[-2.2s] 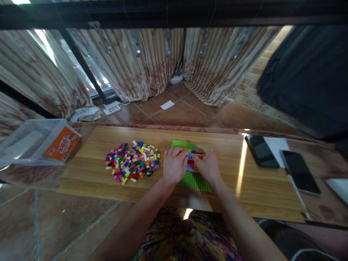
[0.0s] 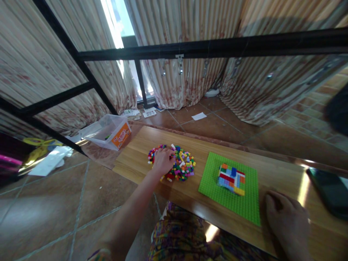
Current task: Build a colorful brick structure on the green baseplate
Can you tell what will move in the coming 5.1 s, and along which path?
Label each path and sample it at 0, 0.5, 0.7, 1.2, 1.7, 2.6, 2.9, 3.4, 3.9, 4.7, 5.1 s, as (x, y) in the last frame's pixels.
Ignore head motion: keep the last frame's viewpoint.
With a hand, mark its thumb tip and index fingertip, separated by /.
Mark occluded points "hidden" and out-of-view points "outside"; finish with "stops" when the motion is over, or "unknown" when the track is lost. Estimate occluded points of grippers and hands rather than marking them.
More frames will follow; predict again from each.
small purple brick: hidden hidden hidden (175, 153) (195, 196) (191, 177) (183, 165) (188, 174) (184, 174) (182, 169) (180, 166)
left hand: (173, 158)/(174, 156) (172, 151)/(175, 147) (172, 151)/(176, 150) (176, 153)/(177, 152) (196, 194)/(197, 194) (170, 171)/(172, 171) (169, 161)/(173, 160) (163, 162)/(167, 163) (170, 171)/(174, 167) (156, 166)/(157, 160) (157, 163)/(157, 157)
right hand: (269, 196)/(267, 193) (269, 196)/(267, 193) (269, 196)/(267, 193) (269, 196)/(267, 192) (227, 199)/(227, 193) (189, 178)/(189, 178) (183, 171)/(183, 168) (188, 174)/(189, 175) (185, 175)/(184, 175) (178, 170)/(176, 169) (183, 171)/(180, 169)

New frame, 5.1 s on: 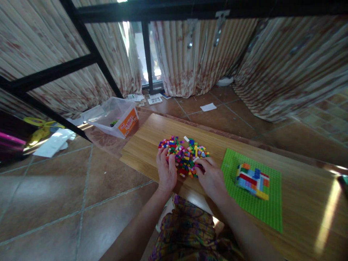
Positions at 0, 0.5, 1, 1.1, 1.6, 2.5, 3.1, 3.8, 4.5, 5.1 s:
small purple brick: (195, 161) (198, 161) (281, 176) (279, 174) (263, 170) (261, 172) (261, 172) (259, 171) (246, 167) hidden
left hand: (171, 156)/(170, 149) (176, 158)/(175, 150) (177, 156)/(176, 150) (177, 156)/(176, 150) (179, 155)/(176, 149) (179, 155)/(178, 151) (179, 156)/(178, 151) (178, 156)/(178, 151) (176, 157)/(178, 152) (174, 158)/(177, 152)
right hand: (197, 166)/(194, 164) (201, 165)/(198, 164) (279, 179)/(274, 175) (280, 177)/(274, 174) (265, 173)/(259, 170) (265, 170)/(255, 169) (266, 171)/(255, 170) (260, 171)/(254, 169) (250, 168)/(242, 165) (186, 155)/(183, 152)

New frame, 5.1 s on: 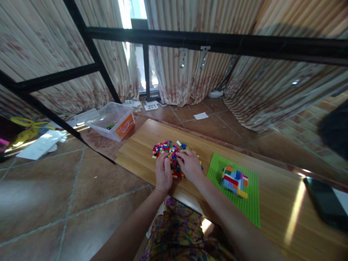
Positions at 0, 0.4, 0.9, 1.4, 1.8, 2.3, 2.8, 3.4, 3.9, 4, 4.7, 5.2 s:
magenta brick: hidden hidden hidden hidden (174, 156) (187, 170) (253, 175) (244, 174) stops
left hand: (166, 159)/(170, 154) (165, 160)/(168, 154) (165, 160)/(166, 153) (165, 160)/(166, 153) (170, 161)/(168, 154) (186, 171)/(188, 171) (170, 161)/(168, 158) (170, 162)/(168, 159) stops
right hand: (178, 158)/(175, 155) (182, 154)/(180, 155) (179, 152)/(178, 154) (176, 152)/(172, 153) (176, 157)/(173, 158) (189, 171)/(185, 168) (256, 177)/(250, 174) (249, 173)/(240, 171) (246, 172)/(243, 171) (245, 172)/(243, 172) (245, 172)/(240, 172) (243, 173)/(241, 173)

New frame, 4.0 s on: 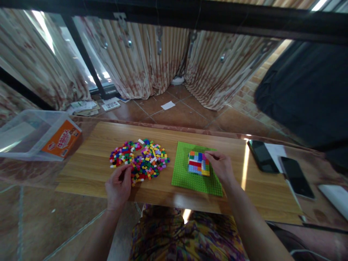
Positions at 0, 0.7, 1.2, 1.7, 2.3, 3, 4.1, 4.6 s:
magenta brick: hidden hidden hidden hidden hidden (154, 164) (207, 156) (206, 159)
left hand: (131, 169)/(131, 166) (131, 169)/(131, 166) (131, 170)/(132, 167) (111, 174)/(118, 166) (109, 175)/(117, 166) (113, 172)/(119, 165) (122, 168)/(121, 163) (124, 168)/(122, 163)
right hand: (205, 154)/(204, 153) (204, 154)/(202, 155) (203, 155)/(203, 155) (201, 158)/(200, 155) (130, 186)/(128, 181) (156, 165)/(155, 167) (209, 154)/(206, 156) (210, 157)/(207, 156)

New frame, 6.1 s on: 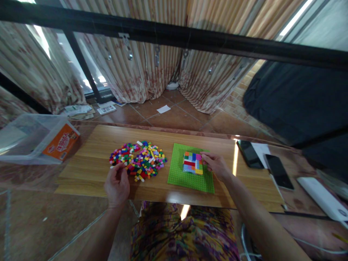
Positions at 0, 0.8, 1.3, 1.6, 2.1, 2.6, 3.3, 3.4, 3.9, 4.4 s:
left hand: (125, 169)/(123, 165) (103, 178)/(103, 168) (106, 174)/(108, 165) (109, 173)/(112, 165) (113, 171)/(115, 164) (114, 171)/(117, 164) (115, 170)/(118, 164) (115, 170)/(119, 164) (118, 170)/(119, 164) (119, 170)/(120, 164)
right hand: (202, 154)/(200, 154) (155, 178)/(151, 178) (144, 177)/(141, 177) (150, 166)/(146, 166) (135, 167)/(132, 167) (130, 172)/(123, 167) (136, 174)/(134, 169) (139, 172)/(136, 166) (134, 166)/(131, 161) (135, 161)/(129, 160)

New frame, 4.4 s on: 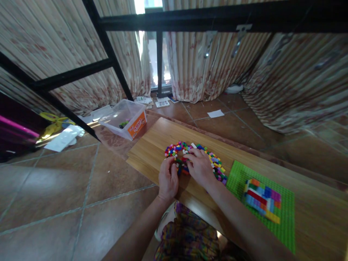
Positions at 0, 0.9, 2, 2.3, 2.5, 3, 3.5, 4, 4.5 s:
red brick: (184, 159) (199, 165) (252, 182) (254, 182) (253, 184) (248, 184) (250, 181) (258, 187) (258, 187)
right hand: (188, 160)/(183, 157) (202, 164)/(198, 159) (255, 188)/(253, 180) (260, 188)/(259, 179) (268, 182)/(268, 174) (252, 179)/(255, 175) (264, 178)/(262, 174) (229, 215)/(221, 208) (211, 188)/(210, 178)

